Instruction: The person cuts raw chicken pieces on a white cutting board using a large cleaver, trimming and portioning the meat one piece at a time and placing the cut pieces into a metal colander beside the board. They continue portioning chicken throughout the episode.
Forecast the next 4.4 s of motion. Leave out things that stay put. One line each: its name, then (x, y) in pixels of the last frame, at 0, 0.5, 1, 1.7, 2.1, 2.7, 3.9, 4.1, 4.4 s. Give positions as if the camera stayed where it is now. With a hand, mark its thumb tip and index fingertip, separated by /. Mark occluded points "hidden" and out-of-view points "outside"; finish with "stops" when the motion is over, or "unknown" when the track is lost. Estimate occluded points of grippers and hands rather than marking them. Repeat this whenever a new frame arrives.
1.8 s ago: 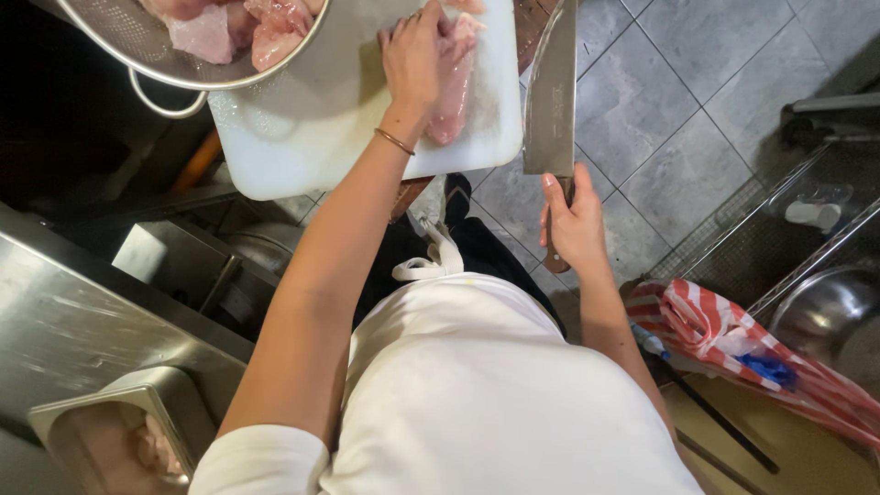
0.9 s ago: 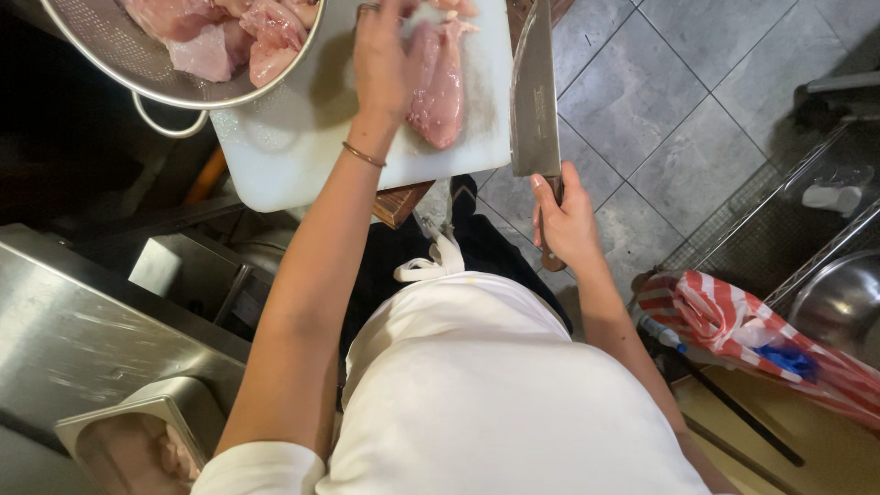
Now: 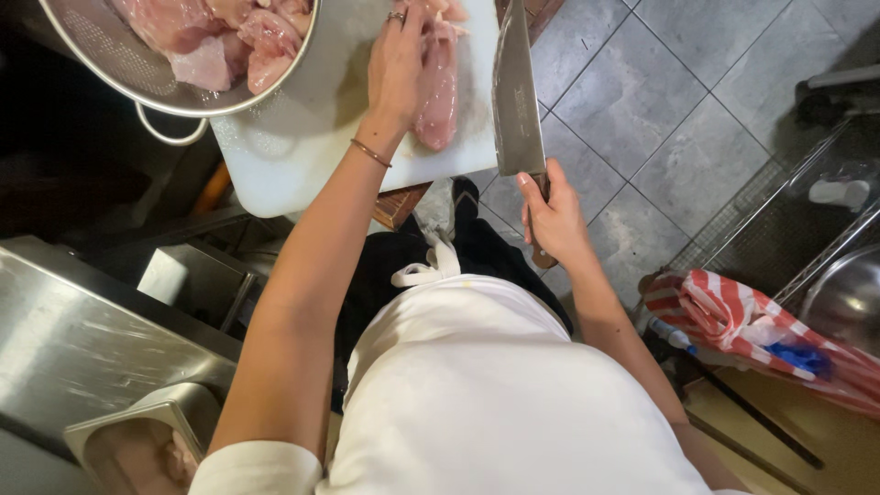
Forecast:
left hand: (436, 46)/(436, 22) (454, 33)/(454, 24) (426, 88)/(403, 69) (419, 105)/(400, 92) (402, 116)/(399, 97) (436, 115)/(427, 66) (443, 119)/(429, 63) stops
right hand: (521, 176)/(524, 182) (531, 187)/(533, 193) (523, 173)/(523, 176) (520, 177)/(518, 181) (521, 198)/(527, 163) (525, 213)/(519, 174) (522, 197)/(520, 155) (517, 206)/(511, 164) (512, 195)/(507, 152)

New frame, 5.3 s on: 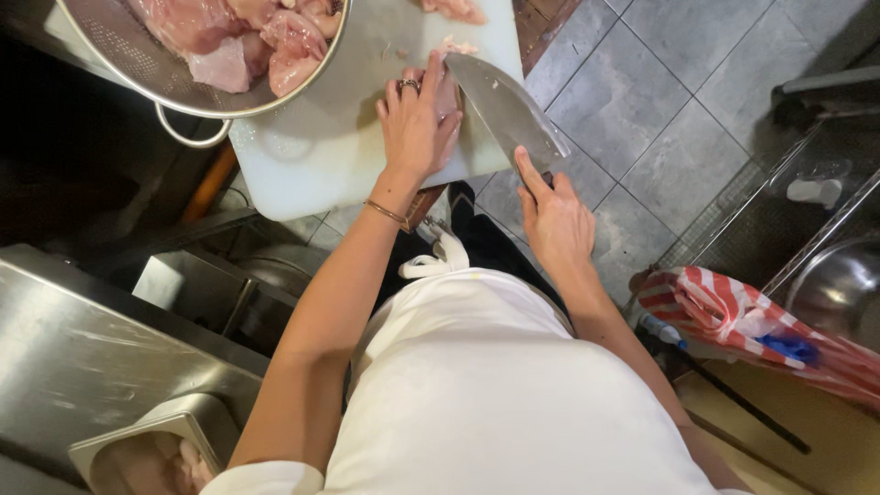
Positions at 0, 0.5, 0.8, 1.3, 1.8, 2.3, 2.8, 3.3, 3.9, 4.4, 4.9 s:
left hand: (457, 120)/(435, 53) (447, 66)/(434, 56) (450, 48)/(445, 38) (440, 46)/(437, 37) (443, 54)/(441, 47) (451, 108)/(443, 69) (422, 141)/(404, 112) (439, 110)/(416, 91) (410, 129)/(382, 101) (446, 153)/(441, 102) (450, 110)/(444, 75)
right hand: (522, 195)/(520, 152) (572, 180)/(588, 135) (545, 201)/(557, 158) (530, 191)/(524, 150) (529, 178)/(531, 135) (554, 191)/(569, 148) (551, 192)/(567, 148) (553, 194)/(568, 149) (547, 193)/(561, 152) (511, 218)/(506, 209) (483, 218)/(477, 221)

